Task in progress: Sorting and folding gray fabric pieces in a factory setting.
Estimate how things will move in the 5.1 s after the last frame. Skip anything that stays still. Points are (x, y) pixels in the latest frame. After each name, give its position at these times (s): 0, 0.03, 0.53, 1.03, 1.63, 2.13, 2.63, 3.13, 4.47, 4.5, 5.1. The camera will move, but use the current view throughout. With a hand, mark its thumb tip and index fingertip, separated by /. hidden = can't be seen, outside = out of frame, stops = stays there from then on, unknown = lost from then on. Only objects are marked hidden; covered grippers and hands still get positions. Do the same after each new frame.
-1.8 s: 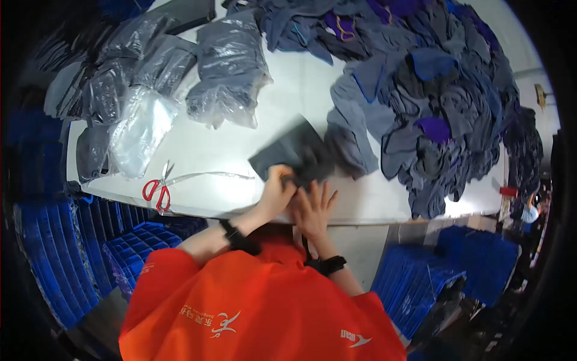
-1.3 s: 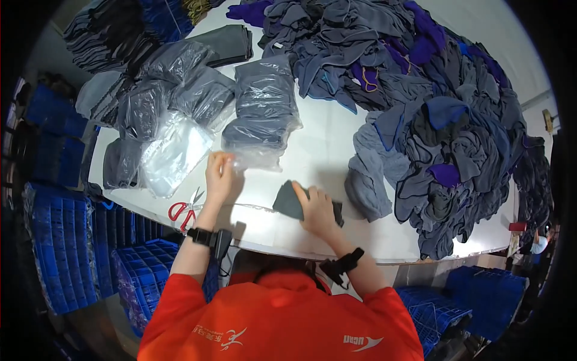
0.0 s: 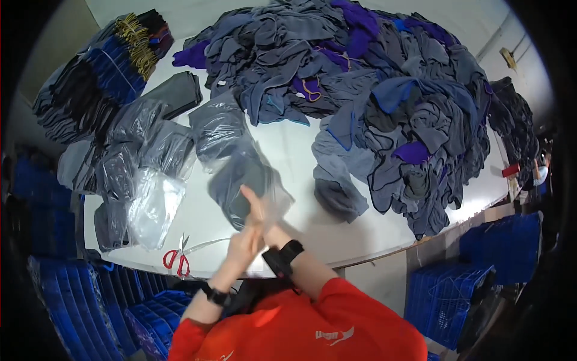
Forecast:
dark charcoal cloth: (245, 194) (238, 188) (202, 177) (202, 177) (202, 177) (202, 177) (202, 177) (202, 177) (202, 177) (202, 177) (206, 175)
clear plastic bag of gray cloths: (247, 188) (237, 184) (197, 175) (197, 175) (197, 175) (197, 175) (197, 175) (197, 175) (197, 175) (197, 175) (194, 173)
light gray cloth with zigzag edges: (339, 190) (339, 190) (338, 215) (314, 214) (319, 239) (322, 232) (299, 190) (290, 215) (291, 192) (287, 190) (310, 201)
left hand: (247, 225)/(247, 223) (249, 221)/(249, 222) (288, 233)/(288, 192) (302, 230)/(306, 240) (304, 238)/(317, 231) (204, 196)/(202, 206) (204, 222)/(197, 219) (222, 241)/(223, 240) (294, 211)/(288, 192) (291, 207)/(283, 188) (202, 200)/(197, 195)
right hand: (246, 196)/(241, 200) (244, 194)/(237, 201) (312, 235)/(319, 222) (323, 219)/(311, 212) (358, 234)/(348, 224) (447, 211)/(446, 201) (399, 237)/(408, 225) (333, 278)/(333, 276) (301, 198)/(299, 195) (309, 195)/(306, 190) (307, 195)/(302, 190)

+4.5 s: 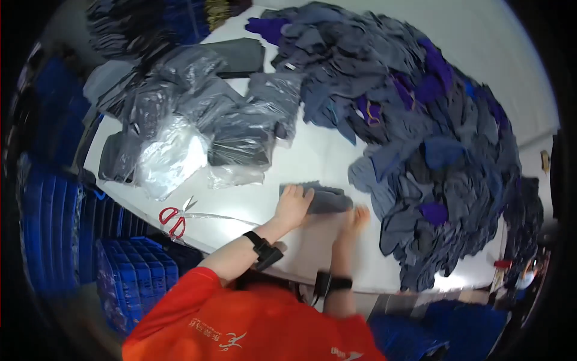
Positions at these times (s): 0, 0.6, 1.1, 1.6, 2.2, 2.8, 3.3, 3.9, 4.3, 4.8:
clear plastic bag of gray cloths: (240, 149) (246, 144) (245, 152) (246, 175) (261, 104) (250, 52) (244, 53) stops
light gray cloth with zigzag edges: (317, 199) (330, 218) (318, 216) (254, 221) (274, 124) (255, 58) hidden hidden hidden hidden
light gray cloth with zigzag edges: (370, 178) (370, 178) (370, 178) (370, 178) (370, 178) (407, 171) (387, 299) (325, 283) (380, 183) (329, 192)
left hand: (315, 217)/(317, 196) (234, 170)/(231, 164) (227, 168)/(228, 168) (240, 213)/(244, 202) (270, 153)/(278, 154) (257, 91)/(261, 65) (335, 271)/(359, 258) (241, 261)/(274, 238) (294, 132)/(303, 130) (264, 201)/(269, 198)
right hand: (337, 214)/(336, 208) (334, 212)/(330, 205) (309, 218)/(314, 202) (270, 210)/(267, 198) (273, 145)/(270, 130) (417, 185)/(418, 182) (450, 309)/(457, 316) (432, 290)/(415, 254) (469, 222)/(466, 204) (358, 259)/(363, 249)

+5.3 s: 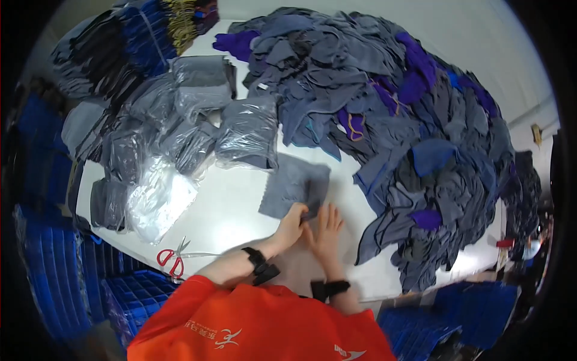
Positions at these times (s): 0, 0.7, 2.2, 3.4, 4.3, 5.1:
light gray cloth with zigzag edges: (296, 188) (297, 211) (248, 197) (225, 176) stops
clear plastic bag: hidden (159, 197) (251, 199) (225, 200) stops
blue-gray cloth with teal trim: (314, 133) (314, 133) (314, 133) (374, 175) (308, 239) (306, 260)
left hand: (304, 220)/(305, 210) (173, 203)/(165, 202) (257, 226)/(260, 219) (259, 218)/(256, 188) (276, 206)/(305, 212) (286, 255)/(284, 242)
right hand: (305, 222)/(318, 210) (291, 225)/(292, 189) (278, 216)/(269, 211) (397, 195)/(398, 191) (354, 228)/(340, 225) (350, 269)/(341, 250)

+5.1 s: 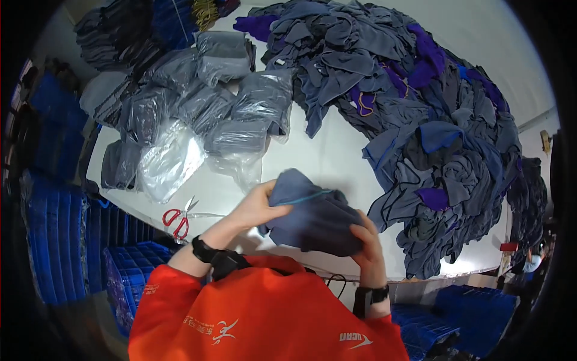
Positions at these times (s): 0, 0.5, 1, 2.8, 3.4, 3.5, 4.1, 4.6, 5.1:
light gray cloth with zigzag edges: (236, 137) (236, 137) (236, 137) (222, 153) (201, 135) (202, 136) (212, 129) stops
clear plastic bag: (236, 149) (236, 149) (236, 149) (228, 161) (211, 148) (211, 150) (223, 157) stops
blue-gray cloth with teal trim: (311, 217) (350, 143) (325, 172) (238, 197) (215, 159) (214, 159) (223, 161) stops
slate blue cloth: (316, 113) (316, 113) (316, 113) (316, 113) (316, 113) (316, 103) (374, 195) (322, 218) (356, 167)
left hand: (291, 209)/(290, 198) (257, 110)/(255, 117) (270, 179)/(272, 182) (225, 194)/(228, 188) (230, 177)/(226, 176) (225, 184)/(222, 178) (345, 228)/(371, 214) (290, 204)/(303, 204) (220, 114)/(231, 107)
right hand: (355, 229)/(346, 211) (439, 170)/(453, 164) (371, 218)/(375, 210) (260, 193)/(254, 180) (297, 147)/(302, 145) (322, 133)/(330, 129) (420, 320)/(417, 309) (346, 221)/(327, 203) (464, 165)/(463, 167)

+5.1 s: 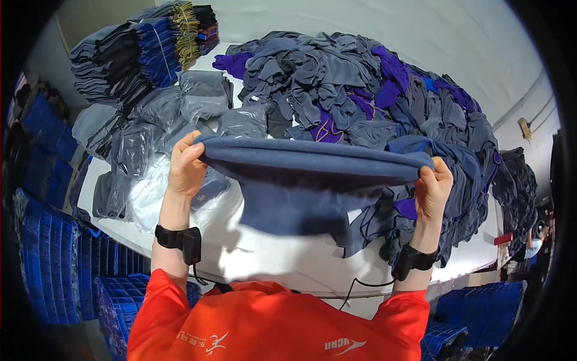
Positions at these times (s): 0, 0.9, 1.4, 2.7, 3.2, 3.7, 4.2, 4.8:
light gray cloth with zigzag edges: (185, 149) (185, 149) (184, 149) (165, 184) hidden hidden hidden hidden
clear plastic bag: (211, 191) (211, 191) (195, 175) (213, 193) (140, 93) (140, 103) stops
blue-gray cloth with teal trim: (211, 190) (211, 190) (199, 181) (205, 198) hidden hidden hidden hidden
slate blue cloth: (307, 176) (277, 199) (260, 193) (230, 196) hidden hidden hidden hidden
dark navy-gray cloth: (330, 203) (330, 203) (330, 203) (330, 203) (330, 203) (337, 186) (335, 267) (308, 219)
left hand: (201, 146)/(210, 139) (277, 218)/(275, 201) (200, 206)/(197, 201) (248, 225)/(252, 210) (172, 121)/(174, 108) (199, 140)/(208, 122) (307, 224)/(320, 215) (251, 197)/(278, 184)
right hand: (423, 166)/(424, 168) (300, 219)/(305, 208) (241, 176)/(245, 172) (243, 207)/(238, 209) (218, 165)/(219, 148) (347, 195)/(350, 196) (372, 228)/(360, 228) (362, 241)/(360, 221)

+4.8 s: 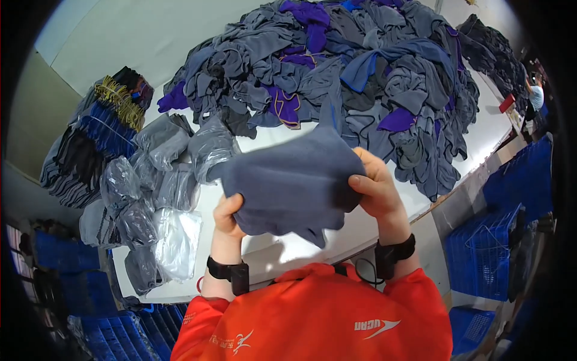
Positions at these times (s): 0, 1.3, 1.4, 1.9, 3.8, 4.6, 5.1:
dark navy-gray cloth: (288, 188) (295, 185) (297, 174) (280, 190) (211, 208) (195, 207) (195, 207)
clear plastic bag: hidden (177, 237) (177, 237) (177, 237) (216, 206) (205, 209) (205, 209)
blue-gray cloth with blue trim: (334, 122) (334, 122) (334, 122) (334, 122) (334, 122) (316, 88) (372, 133)
left hand: (234, 198)/(254, 174) (250, 216)/(247, 209) (259, 186)/(238, 179) (226, 213)/(207, 213) (229, 220)/(229, 223) (262, 197)/(234, 163) (344, 213)/(351, 203)
right hand: (351, 179)/(340, 161) (370, 194)/(371, 187) (347, 164)/(354, 155) (271, 196)/(274, 191) (258, 209)/(251, 208) (306, 126)/(304, 121) (485, 231)/(486, 242)

